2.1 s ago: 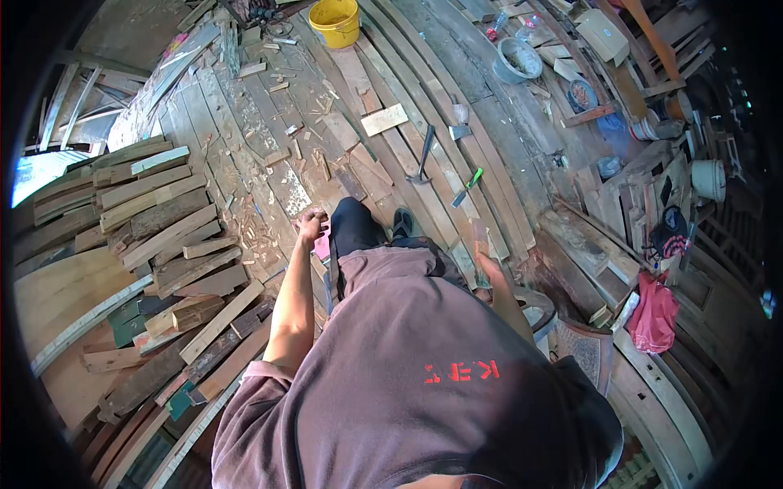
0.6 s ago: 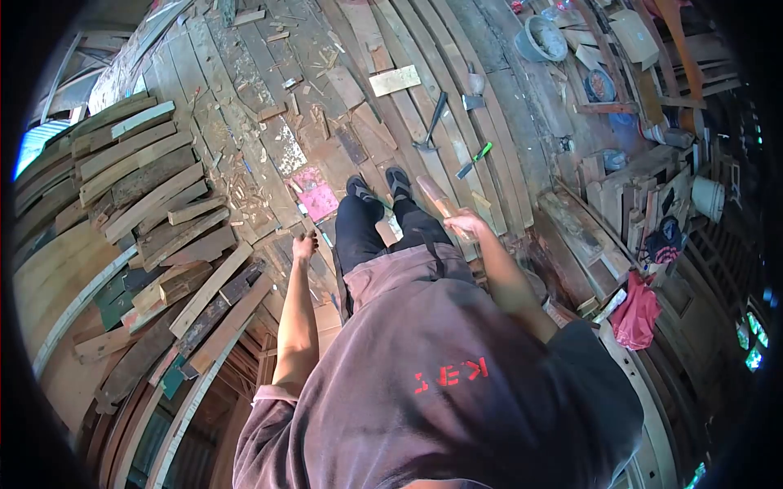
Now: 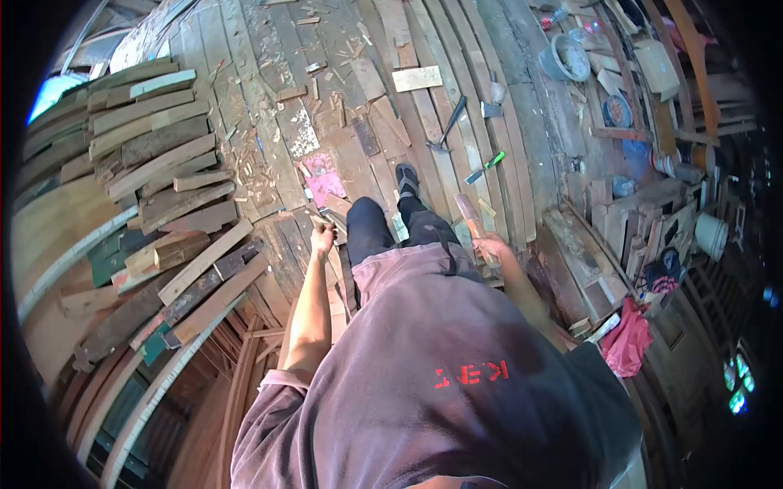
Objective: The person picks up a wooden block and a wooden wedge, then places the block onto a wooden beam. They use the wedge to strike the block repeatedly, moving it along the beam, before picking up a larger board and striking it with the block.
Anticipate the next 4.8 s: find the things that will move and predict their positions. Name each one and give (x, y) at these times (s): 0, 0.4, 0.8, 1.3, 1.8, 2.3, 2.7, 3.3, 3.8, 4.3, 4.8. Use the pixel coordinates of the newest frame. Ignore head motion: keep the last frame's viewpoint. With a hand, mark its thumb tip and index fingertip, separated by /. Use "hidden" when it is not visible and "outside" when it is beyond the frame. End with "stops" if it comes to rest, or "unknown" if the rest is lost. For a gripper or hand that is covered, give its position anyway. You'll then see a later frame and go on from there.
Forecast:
wooden block wrapped with sandpaper: (471, 222) (450, 214) (426, 202) (459, 189) (469, 184) (464, 192) (415, 219) (389, 256) (403, 248) (406, 218) (410, 207)
left hand: (332, 223)/(333, 228) (304, 255)/(309, 256) (318, 286)/(322, 284) (322, 270)/(327, 268) (326, 272)/(332, 271) (324, 274)/(330, 273) (357, 284)/(357, 286) (374, 288)/(375, 287) (365, 294)/(366, 296) (361, 275)/(356, 285) (383, 280)/(377, 288)
right hand: (472, 243)/(474, 244) (454, 236)/(457, 233) (436, 222)/(440, 219) (466, 204)/(468, 203) (472, 199)/(475, 200) (469, 208)/(472, 209) (425, 237)/(431, 233) (404, 272)/(414, 261) (422, 264)/(426, 260) (428, 229)/(433, 222) (436, 215)/(439, 209)

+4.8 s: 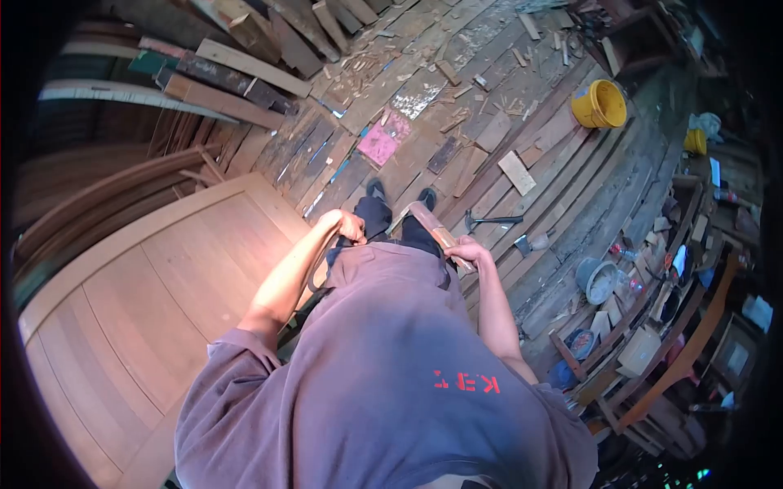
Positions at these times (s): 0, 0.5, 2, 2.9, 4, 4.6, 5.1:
wooden block wrapped with sandpaper: (437, 232) (426, 205) (359, 144) (368, 137) stops
thin brown wooden board: (360, 168) (360, 168) (360, 168) (348, 152) (343, 150) (322, 150) (320, 147)
left hand: (362, 247)/(349, 245) (369, 252)/(364, 258) (328, 174)/(330, 181) (346, 133)/(341, 129) (339, 159)/(329, 150) (332, 154)/(326, 147) (351, 159)/(346, 153)
right hand: (445, 257)/(448, 256) (436, 223)/(439, 224) (364, 160)/(365, 154) (370, 154)/(371, 147) stops

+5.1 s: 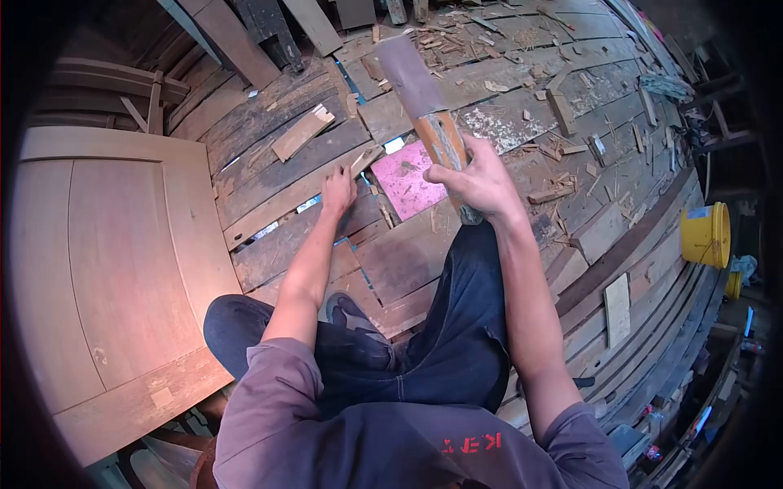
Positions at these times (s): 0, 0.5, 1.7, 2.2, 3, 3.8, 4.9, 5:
wooden block wrapped with sandpaper: (433, 120) (439, 123) (438, 121) (451, 118) (454, 121) (448, 122) (452, 122) (460, 121)
thin brown wooden board: (302, 132) (302, 132) (302, 132) (302, 132) (302, 132) (304, 127) (352, 123) (359, 93)
small wooden stick: (363, 161) (392, 144) hidden (419, 113) (419, 113) (419, 113) hidden hidden
left hand: (351, 182)/(346, 168) (382, 147)/(385, 140) (392, 133)/(392, 119) (366, 117)/(349, 111) (359, 109)/(349, 107) (319, 143)/(302, 123) (355, 120)/(348, 106) (345, 84)/(367, 81)
right hand: (427, 171)/(434, 154) (433, 171)/(439, 153) (431, 172)/(436, 149) (442, 168)/(448, 150) (446, 169)/(453, 151) (443, 171)/(450, 153) (447, 169)/(453, 152) (447, 162)/(454, 148)

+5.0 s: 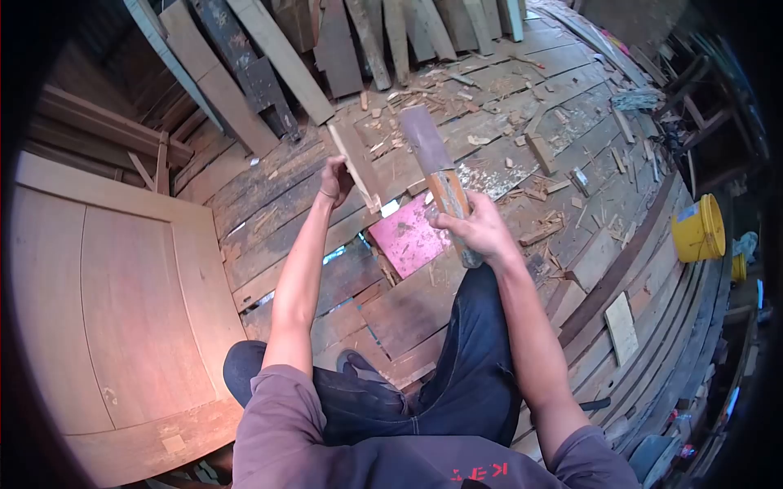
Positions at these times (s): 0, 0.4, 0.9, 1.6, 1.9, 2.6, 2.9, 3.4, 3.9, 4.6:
wooden block wrapped with sandpaper: (443, 181) (502, 157) (536, 185) (617, 231) (630, 246) (616, 228) (605, 216) (653, 281) (650, 392) (621, 416)
thin brown wooden board: (355, 164) (439, 148) (464, 245) (533, 233) (546, 223) (531, 179) (517, 166) (596, 208) (678, 314) (670, 337)
left hand: (341, 155)/(360, 150) (439, 116)/(444, 133) (470, 228)/(465, 231) (522, 226)/(520, 217) (537, 207)/(532, 203) (517, 162)/(513, 167) (506, 146)/(504, 152) (587, 187)/(580, 192) (682, 290)/(669, 291) (680, 320)/(671, 311)
right hand: (435, 219)/(440, 205) (485, 192)/(487, 193) (519, 203)/(508, 206) (603, 234)/(586, 227) (627, 246)/(610, 237) (632, 235)/(597, 222) (618, 230)/(582, 220) (629, 300)/(647, 293) (645, 407)/(659, 380) (616, 423)/(630, 409)

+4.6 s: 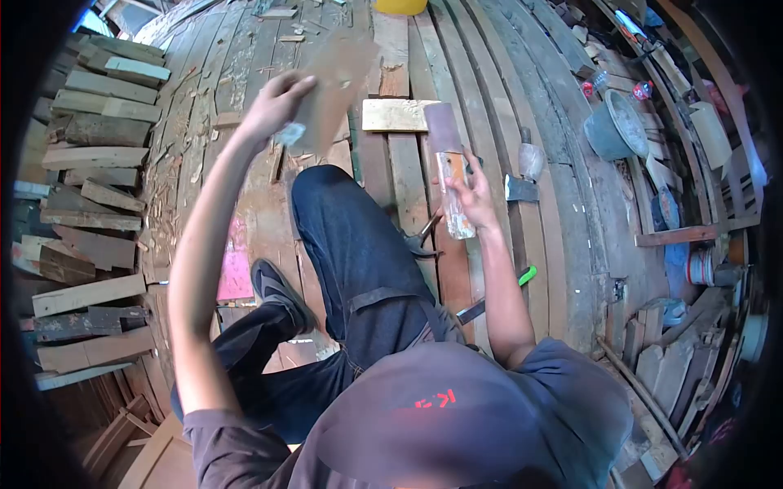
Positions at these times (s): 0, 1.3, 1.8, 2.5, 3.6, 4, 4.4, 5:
wooden block wrapped with sandpaper: (449, 169) (402, 183) (416, 166) (475, 176) (490, 216) (490, 216) (490, 216) (487, 200)
thin brown wooden board: (328, 95) (394, 158) (390, 161) (393, 161) (394, 161) (393, 160) (390, 157) (408, 170)
claw hammer with black handle: (429, 227) (429, 227) (429, 227) (429, 227) (527, 197) (544, 221) (531, 214) (531, 214)
green-handled blade tool: (521, 280) (521, 280) (521, 280) (521, 280) (521, 280) (504, 300) (508, 286) (508, 286)
left hand: (314, 78)/(315, 83) (374, 191)/(362, 153) (375, 191)/(363, 156) (375, 190)/(363, 155) (374, 190)/(362, 156) (375, 190)/(362, 156) (369, 186)/(357, 150) (387, 198)/(377, 162)
right hand: (447, 180)/(457, 151) (414, 211)/(412, 180) (420, 187)/(423, 161) (465, 202)/(481, 186) (519, 215)/(529, 216) (542, 239)/(549, 237) (507, 219)/(527, 210) (479, 218)/(496, 198)

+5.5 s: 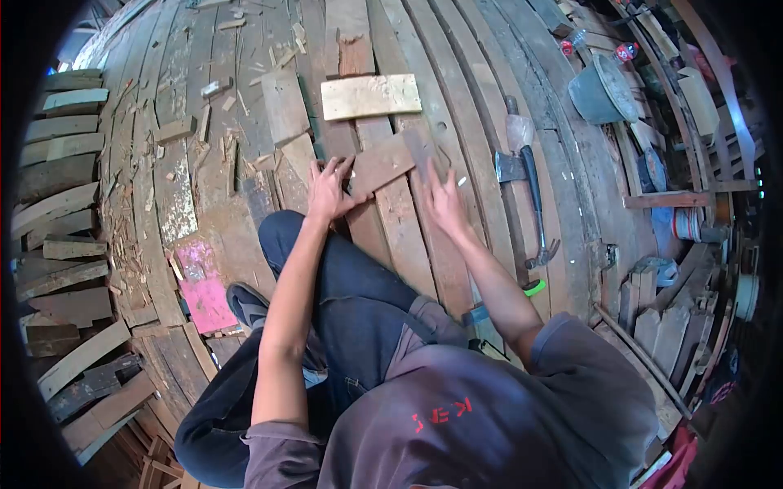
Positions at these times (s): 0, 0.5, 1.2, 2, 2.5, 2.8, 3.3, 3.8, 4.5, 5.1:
wooden block wrapped with sandpaper: (420, 161) (396, 176) (424, 160) (438, 175) (441, 180) (440, 173) (438, 173) (376, 201) (362, 201) (371, 202)
left hand: (367, 197)/(352, 154) (366, 198)/(351, 156) (366, 197)/(350, 155) (391, 194)/(405, 167) (387, 188)/(384, 155) (387, 192)/(367, 151) (358, 173)/(338, 141) (107, 259)/(91, 255) (133, 305)/(115, 295) (136, 304)/(120, 295)
right hand: (423, 192)/(428, 160) (412, 206)/(407, 174) (426, 186)/(436, 156) (435, 200)/(455, 175) (433, 199)/(457, 179) (434, 200)/(454, 175) (434, 198)/(453, 175) (390, 224)/(396, 189) (327, 212)/(312, 187) (329, 217)/(319, 196)

